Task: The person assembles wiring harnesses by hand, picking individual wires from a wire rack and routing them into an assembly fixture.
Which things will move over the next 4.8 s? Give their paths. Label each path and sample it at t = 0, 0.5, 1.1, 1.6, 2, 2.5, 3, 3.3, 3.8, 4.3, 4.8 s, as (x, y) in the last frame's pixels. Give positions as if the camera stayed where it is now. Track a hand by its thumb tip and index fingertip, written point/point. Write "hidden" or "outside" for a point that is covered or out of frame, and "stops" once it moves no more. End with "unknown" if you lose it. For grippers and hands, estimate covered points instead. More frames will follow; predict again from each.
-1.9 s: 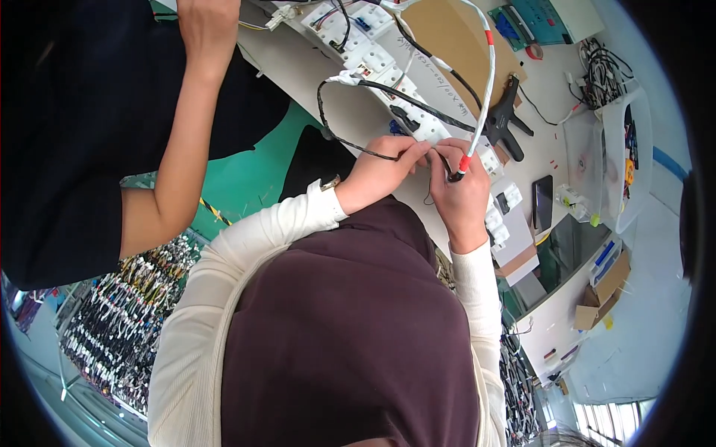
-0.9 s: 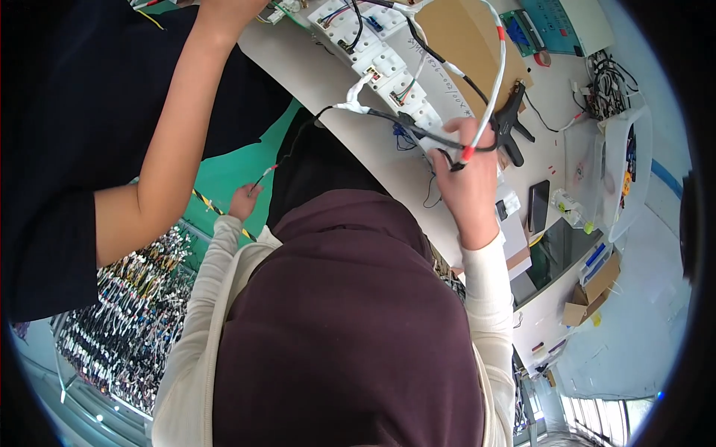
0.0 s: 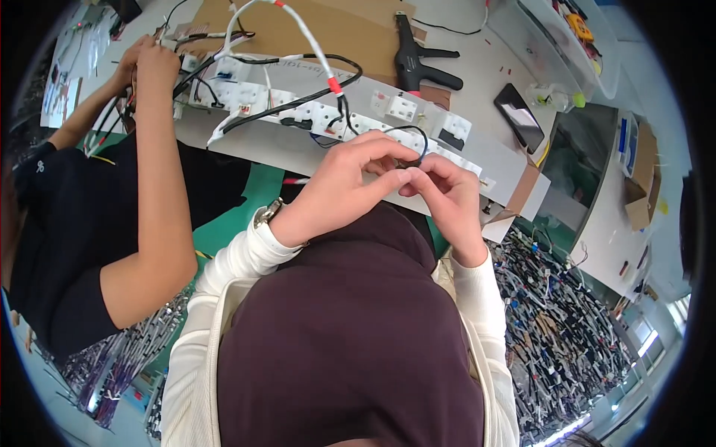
black and white wiring harness with red tape: (296, 103) (300, 96) (304, 95) (308, 92) (303, 92) (303, 94) (306, 91) (294, 97) (246, 72) (188, 123) (179, 115)
left hand: (402, 171)/(412, 150) (406, 156)/(407, 147) (387, 134)/(399, 120) (387, 132)/(401, 124) (386, 135)/(395, 124) (389, 125)/(394, 117) (403, 133)/(394, 126) (335, 156)/(331, 152) (249, 100)/(228, 91) (207, 77)/(207, 75) (171, 112)/(195, 93)
right hand: (410, 173)/(406, 174) (429, 131)/(428, 122) (413, 113)/(410, 102) (409, 110)/(409, 102) (412, 114)/(410, 105) (412, 112)/(410, 102) (414, 118)/(408, 97) (490, 197)/(512, 188) (372, 111)/(402, 82) (371, 414)/(379, 378) (407, 118)/(400, 106)

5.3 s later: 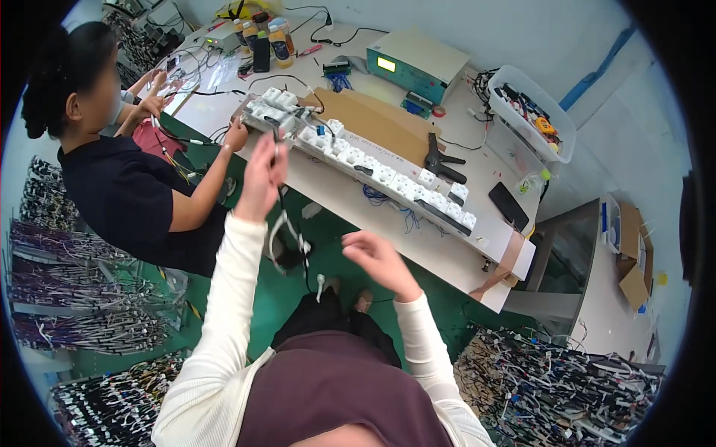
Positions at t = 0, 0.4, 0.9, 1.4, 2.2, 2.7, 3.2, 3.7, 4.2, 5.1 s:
black and white wiring harness with red tape: (277, 151) (240, 82) (315, 165) outside outside outside outside hidden hidden hidden
left hand: (269, 139)/(279, 130) (239, 41)/(246, 40) (298, 209)/(314, 195) (341, 384)/(367, 367) outside (527, 429)/(540, 411) unknown
right hand: (349, 255)/(349, 244) (327, 287)/(327, 281) (354, 310)/(354, 278) outside outside outside outside unknown

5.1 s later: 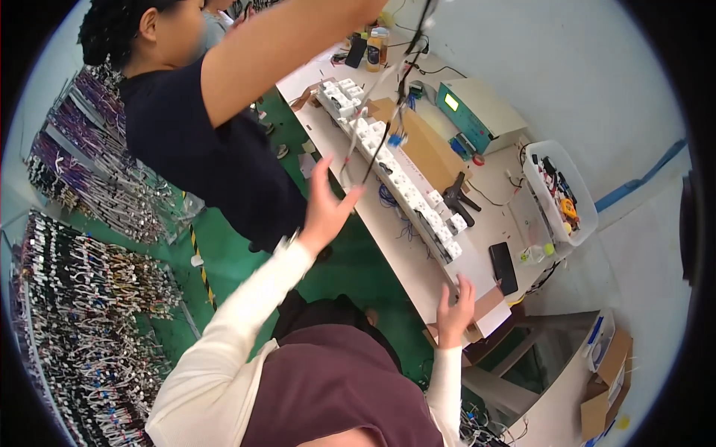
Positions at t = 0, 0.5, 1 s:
black and white wiring harness with red tape: (401, 84) (448, 130) (411, 116)
left hand: (363, 191)/(336, 156) (416, 125)/(427, 134) (382, 142)/(394, 145)
right hand: (445, 287)/(460, 273) (436, 153)/(429, 152) (401, 152)/(396, 160)

